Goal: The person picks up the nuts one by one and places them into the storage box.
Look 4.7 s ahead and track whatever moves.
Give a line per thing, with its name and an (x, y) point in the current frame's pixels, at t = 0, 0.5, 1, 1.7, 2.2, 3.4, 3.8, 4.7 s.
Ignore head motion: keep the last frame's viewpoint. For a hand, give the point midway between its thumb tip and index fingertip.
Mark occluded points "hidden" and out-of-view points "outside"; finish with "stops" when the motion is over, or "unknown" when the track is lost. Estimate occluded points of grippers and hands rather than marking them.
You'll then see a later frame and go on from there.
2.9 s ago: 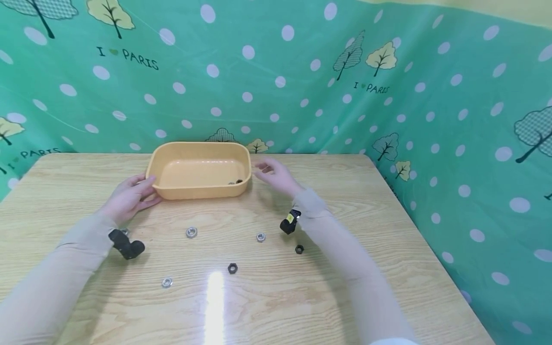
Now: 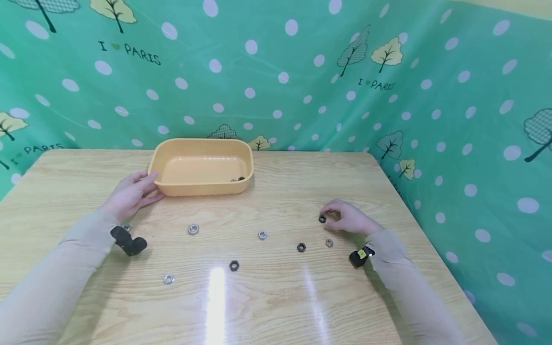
black hex nut: (323, 219) (322, 219) (322, 219) (323, 216) (324, 210) (293, 187) (280, 176) (256, 167)
right hand: (319, 222) (319, 222) (319, 222) (322, 218) (323, 212) (290, 189) (276, 178) (251, 168)

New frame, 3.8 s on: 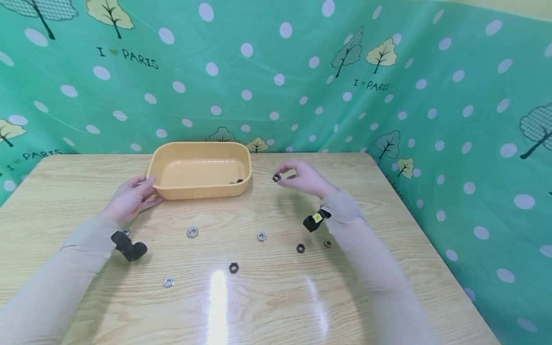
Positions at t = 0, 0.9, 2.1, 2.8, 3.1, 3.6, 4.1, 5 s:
black hex nut: (277, 177) (253, 169) (224, 166) (232, 165) (235, 165) (240, 165) stops
right hand: (273, 178) (248, 169) (219, 167) (220, 164) (227, 162) (239, 166) (252, 174) (285, 188)

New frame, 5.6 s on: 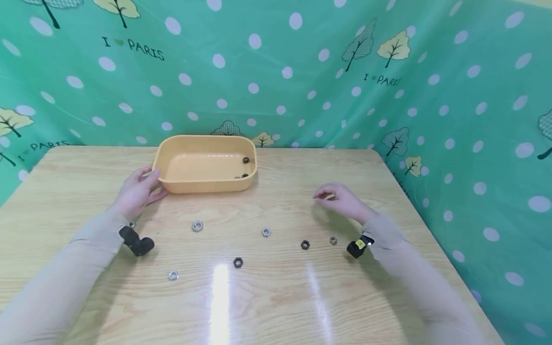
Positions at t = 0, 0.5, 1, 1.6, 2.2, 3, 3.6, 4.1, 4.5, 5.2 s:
small silver hex nut: (333, 241) (333, 241) (333, 241) (333, 241) (333, 241) (333, 238) (331, 234) (330, 227) (325, 219) (304, 199)
right hand: (312, 200) (326, 229) (335, 241) (332, 246) (330, 245) (330, 244) (327, 238) (326, 231) (321, 222) (300, 201)

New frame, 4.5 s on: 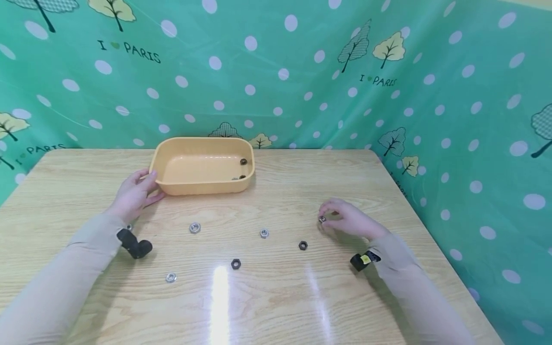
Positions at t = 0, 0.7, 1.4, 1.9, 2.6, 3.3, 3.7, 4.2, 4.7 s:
small silver hex nut: (323, 219) (301, 200) (276, 179) (258, 174) (240, 171) (236, 169) hidden hidden hidden
right hand: (318, 223) (297, 202) (271, 182) (252, 176) (235, 172) (230, 170) (229, 167) (238, 165) (251, 168)

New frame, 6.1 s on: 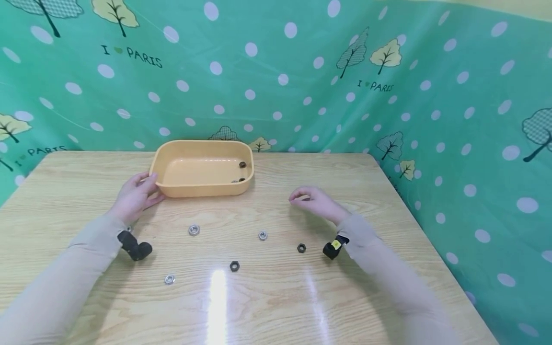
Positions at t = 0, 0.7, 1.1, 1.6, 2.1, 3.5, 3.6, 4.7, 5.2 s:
black hex nut: (302, 248) (302, 248) (302, 248) (302, 248) (301, 249) (297, 234) (296, 232) (269, 204) (253, 189)
right hand: (287, 201) (301, 238) (301, 249) (301, 251) (298, 252) (294, 241) (292, 237) (264, 206) (248, 191)

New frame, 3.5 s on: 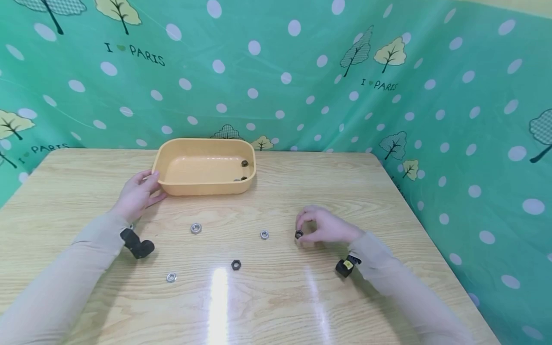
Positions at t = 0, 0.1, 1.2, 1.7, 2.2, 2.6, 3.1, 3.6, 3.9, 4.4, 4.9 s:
black hex nut: (298, 234) (298, 231) (271, 203) (255, 188) (244, 178) (241, 172) (239, 169) (234, 170) (233, 172) (233, 168) (229, 169)
right hand: (295, 240) (294, 236) (266, 205) (250, 190) (240, 179) (237, 175) (235, 171) (229, 172) (229, 175) (228, 170) (224, 171)

